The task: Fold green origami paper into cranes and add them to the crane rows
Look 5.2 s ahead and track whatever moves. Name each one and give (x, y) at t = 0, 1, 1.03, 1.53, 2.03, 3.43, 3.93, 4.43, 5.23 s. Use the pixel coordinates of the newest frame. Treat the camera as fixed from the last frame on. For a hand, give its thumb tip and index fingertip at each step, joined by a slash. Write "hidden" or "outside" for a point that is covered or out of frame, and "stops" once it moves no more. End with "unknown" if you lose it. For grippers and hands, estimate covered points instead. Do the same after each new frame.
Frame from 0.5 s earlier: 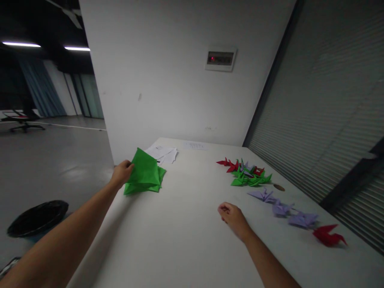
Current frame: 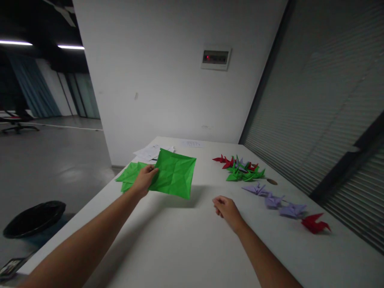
green origami paper sheet: (174, 174) (194, 200) (194, 201) (196, 202) (193, 195) (190, 198) (191, 195) (193, 188) (193, 200)
left hand: (160, 170)/(156, 173) (182, 195)/(180, 192) (182, 196)/(180, 193) (185, 197)/(182, 196) (182, 191)/(179, 192) (173, 185)/(169, 185) (173, 184)/(170, 184) (169, 181)/(168, 182) (167, 192)/(172, 192)
right hand: (212, 200)/(214, 205) (204, 198)/(205, 199) (204, 199)/(205, 199) (207, 197)/(208, 198) (205, 199)/(205, 200) (207, 201)/(207, 203) (210, 194)/(211, 198) (217, 189)/(216, 192) (215, 191)/(213, 193)

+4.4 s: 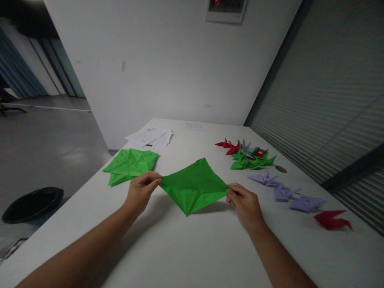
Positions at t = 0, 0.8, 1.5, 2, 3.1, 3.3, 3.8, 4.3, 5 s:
green origami paper sheet: (194, 186) (193, 199) (193, 205) stops
left hand: (161, 180)/(160, 180) (160, 191)/(166, 190) (178, 213)/(184, 207) (177, 223)/(185, 208) (177, 227)/(185, 205) (177, 219)/(185, 204) (179, 227)/(185, 206) (177, 220)/(185, 204) (176, 212)/(183, 206)
right hand: (226, 189)/(225, 192) (223, 191)/(219, 192) (215, 204)/(208, 199) (206, 215)/(199, 205) (202, 227)/(196, 207) (202, 226)/(196, 207) (201, 230)/(195, 206) (200, 222)/(195, 201) (208, 224)/(198, 206)

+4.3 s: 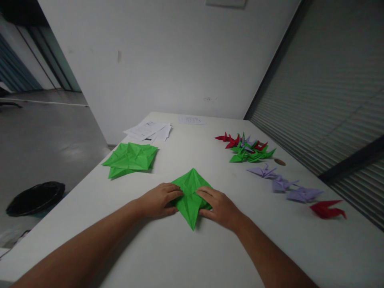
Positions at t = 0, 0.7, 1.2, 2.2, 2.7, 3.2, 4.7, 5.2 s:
green origami paper sheet: (193, 195) (193, 195) (193, 193) (194, 185) stops
left hand: (176, 210)/(185, 195) (175, 203)/(183, 198) (171, 198)/(178, 194) (168, 188)/(172, 184) (167, 188)/(171, 185) (167, 189)/(171, 186) (186, 221)/(190, 198) (188, 222)/(192, 198)
right hand: (199, 212)/(194, 192) (206, 214)/(197, 197) (213, 204)/(204, 197) (216, 189)/(217, 193) (215, 190)/(219, 197) (213, 192)/(219, 199) (213, 191)/(216, 192) (187, 212)/(185, 190)

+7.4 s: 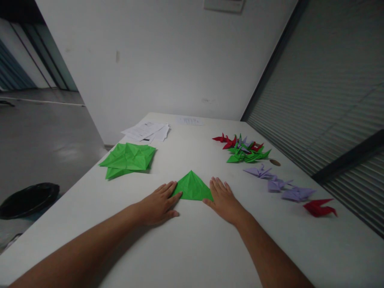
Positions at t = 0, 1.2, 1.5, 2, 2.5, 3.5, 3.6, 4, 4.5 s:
green origami paper sheet: (191, 188) (199, 178) (203, 176) (196, 183) (195, 187) (193, 193) stops
left hand: (178, 216)/(182, 193) (172, 203)/(183, 195) (172, 203)/(182, 195) (165, 187)/(168, 185) (179, 211)/(187, 204) (174, 209)/(182, 201) (173, 208)/(180, 200) (172, 205)/(179, 196) (171, 206)/(179, 193)
right hand: (202, 198)/(208, 182) (216, 184)/(217, 189) (218, 183)/(217, 185) (202, 197)/(201, 203) (189, 209)/(187, 207) (196, 211)/(192, 195) (197, 210)/(193, 193) (203, 212)/(198, 191) (209, 203)/(206, 184)

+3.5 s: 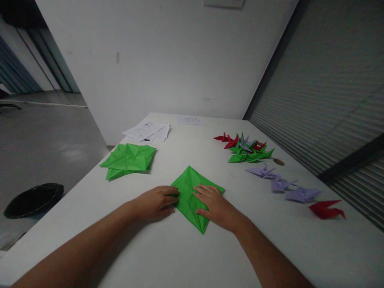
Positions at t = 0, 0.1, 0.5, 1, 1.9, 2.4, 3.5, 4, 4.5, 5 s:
green origami paper sheet: (193, 194) (193, 194) (191, 194) (192, 193) (191, 191) (190, 191) (191, 186) stops
left hand: (173, 211)/(181, 203) (172, 210)/(180, 202) (171, 206)/(178, 198) (171, 208)/(179, 194) (172, 208)/(177, 188) (174, 202)/(177, 189) (170, 193)/(173, 190) (168, 191)/(172, 191) (167, 191)/(167, 194) (166, 194)/(167, 193)
right hand: (196, 213)/(192, 196) (197, 212)/(193, 194) (203, 213)/(198, 192) (209, 205)/(207, 185) (207, 208)/(201, 187) (204, 207)/(199, 187) (212, 191)/(206, 185) (212, 191)/(207, 183) (212, 192)/(207, 184) (212, 194)/(206, 185)

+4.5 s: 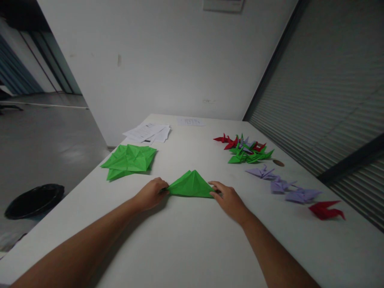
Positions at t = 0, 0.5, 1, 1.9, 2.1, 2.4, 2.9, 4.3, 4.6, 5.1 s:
left hand: (167, 191)/(167, 194) (166, 194)/(167, 193) (166, 191)/(168, 190) (168, 193)/(175, 191) (182, 213)/(191, 198) (184, 216)/(190, 199) (184, 216)/(192, 197) (178, 214)/(183, 194) (175, 213)/(180, 190) (174, 213)/(178, 189)
right hand: (212, 192)/(207, 184) (211, 194)/(206, 186) (211, 194)/(208, 187) (211, 195)/(210, 189) (211, 195)/(209, 188) (209, 191)/(208, 186) (193, 217)/(187, 196) (203, 210)/(201, 186) (203, 209)/(203, 186) (205, 198)/(203, 182)

